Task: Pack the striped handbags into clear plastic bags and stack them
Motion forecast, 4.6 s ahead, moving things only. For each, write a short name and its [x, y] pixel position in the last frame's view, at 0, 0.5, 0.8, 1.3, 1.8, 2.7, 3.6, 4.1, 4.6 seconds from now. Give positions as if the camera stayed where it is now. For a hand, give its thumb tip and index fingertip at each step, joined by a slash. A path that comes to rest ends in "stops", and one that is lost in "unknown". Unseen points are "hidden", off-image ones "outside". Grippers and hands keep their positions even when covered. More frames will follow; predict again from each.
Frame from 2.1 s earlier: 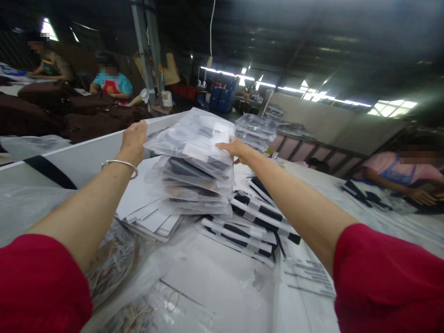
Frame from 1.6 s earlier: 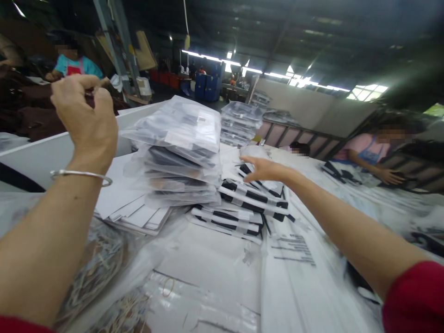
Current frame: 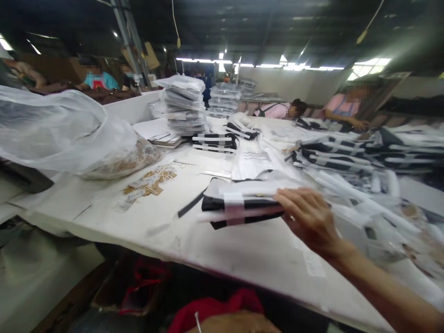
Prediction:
black handbag with white stripes: [244, 199] [251, 239] [252, 237] [252, 237] [249, 241] [243, 202] [243, 225] [246, 231] [249, 226]
right hand: [286, 208]/[272, 197] [298, 278]/[304, 252] [291, 265]/[294, 241] [285, 275]/[285, 238] [293, 216]/[284, 218] [247, 171]/[239, 170] [281, 221]/[273, 205] [282, 217]/[281, 212] [290, 229]/[293, 237]

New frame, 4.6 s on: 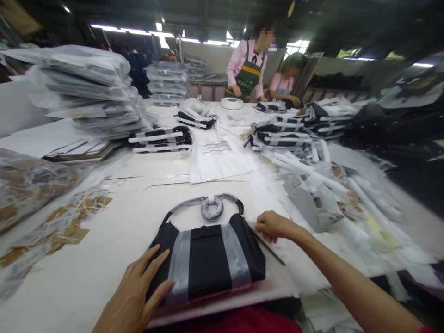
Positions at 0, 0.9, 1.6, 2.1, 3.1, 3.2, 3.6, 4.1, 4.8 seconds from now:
black handbag with white stripes: [210, 259] hidden [199, 209] stops
clear plastic bag with printed text: [220, 158] [220, 158] [216, 155] [212, 161] [214, 155] [212, 157] [213, 157] [211, 166] [208, 168]
right hand: [257, 226]/[261, 234] [233, 207]/[227, 203] [224, 176]/[223, 177] [217, 173]/[219, 176] [213, 172]/[215, 174] [214, 173]/[216, 174] [229, 175]/[228, 175] [245, 184]/[249, 182] [238, 192]/[242, 190]

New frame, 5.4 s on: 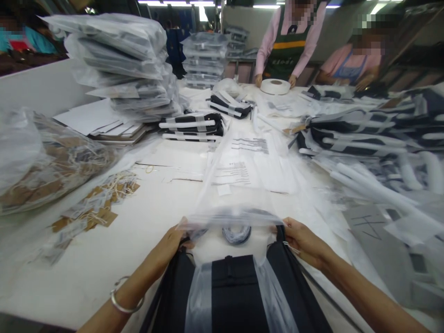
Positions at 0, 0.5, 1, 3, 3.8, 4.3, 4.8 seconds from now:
black handbag with white stripes: [234, 296] [237, 301] [235, 293] [252, 244] [231, 247] [236, 235] [235, 270]
clear plastic bag with printed text: [237, 185] [232, 192] [230, 207] [248, 271] [228, 275] [231, 251] [232, 273]
right hand: [274, 232]/[284, 229] [269, 238]/[263, 236] [280, 240]/[285, 249] outside [215, 310]/[194, 292] [244, 257]/[238, 251] [240, 313]/[233, 309]

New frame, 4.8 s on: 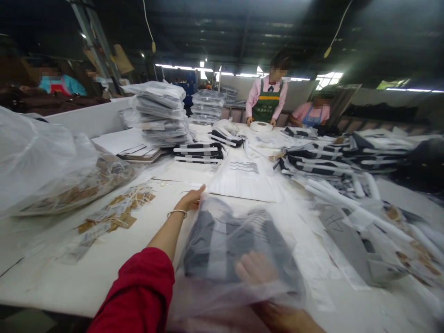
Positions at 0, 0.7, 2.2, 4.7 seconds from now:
black handbag with white stripes: [239, 250] [243, 248] [237, 237] [242, 236]
left hand: [206, 193]/[204, 196] [235, 215]/[241, 202] [180, 264]/[194, 248] [224, 307]/[237, 301]
right hand: [246, 272]/[240, 275] [242, 272]/[232, 258] [242, 258]/[230, 244] [329, 207]/[322, 206]

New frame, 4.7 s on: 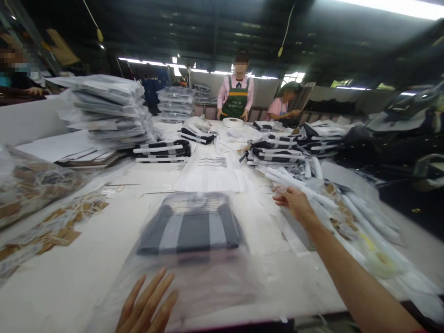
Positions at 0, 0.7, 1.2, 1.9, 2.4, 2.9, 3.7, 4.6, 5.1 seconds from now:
black handbag with white stripes: [193, 230] [188, 241] [187, 236] stops
clear plastic bag with printed text: [191, 250] [190, 259] [188, 250] [188, 254] [190, 256] [190, 258] [188, 255] [183, 258] [190, 257]
left hand: [164, 306]/[179, 296] [154, 291]/[164, 290] [152, 267]/[162, 255] [125, 300]/[139, 289] [98, 315]/[106, 306] [101, 316]/[97, 322] [214, 291]/[230, 273] [239, 294]/[246, 286] [238, 289]/[239, 291]
right hand: [277, 190]/[272, 190] outside [176, 290]/[170, 264] [193, 270]/[185, 249] [196, 261]/[196, 239] [247, 276]/[252, 256] [257, 299]/[270, 308] [264, 299]/[258, 300] [261, 290]/[248, 281]

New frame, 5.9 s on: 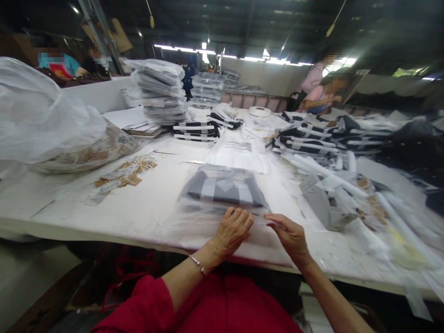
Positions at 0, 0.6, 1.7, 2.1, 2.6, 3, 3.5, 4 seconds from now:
clear plastic bag with printed text: [223, 203] [223, 202] [212, 202] [211, 201] [209, 205] [213, 204] [222, 197] [220, 196]
left hand: [253, 229]/[252, 217] [220, 225]/[220, 211] [164, 185]/[166, 194] [181, 220]/[184, 199] [182, 221]/[187, 225] [187, 218]/[188, 223] [199, 212]/[196, 217] [170, 195]/[172, 203]
right hand: [270, 223]/[265, 219] [267, 224]/[263, 220] [305, 198]/[299, 206] [212, 246]/[216, 208] [234, 238]/[221, 220] [257, 241]/[259, 243] [268, 220]/[265, 222] [267, 204]/[265, 207]

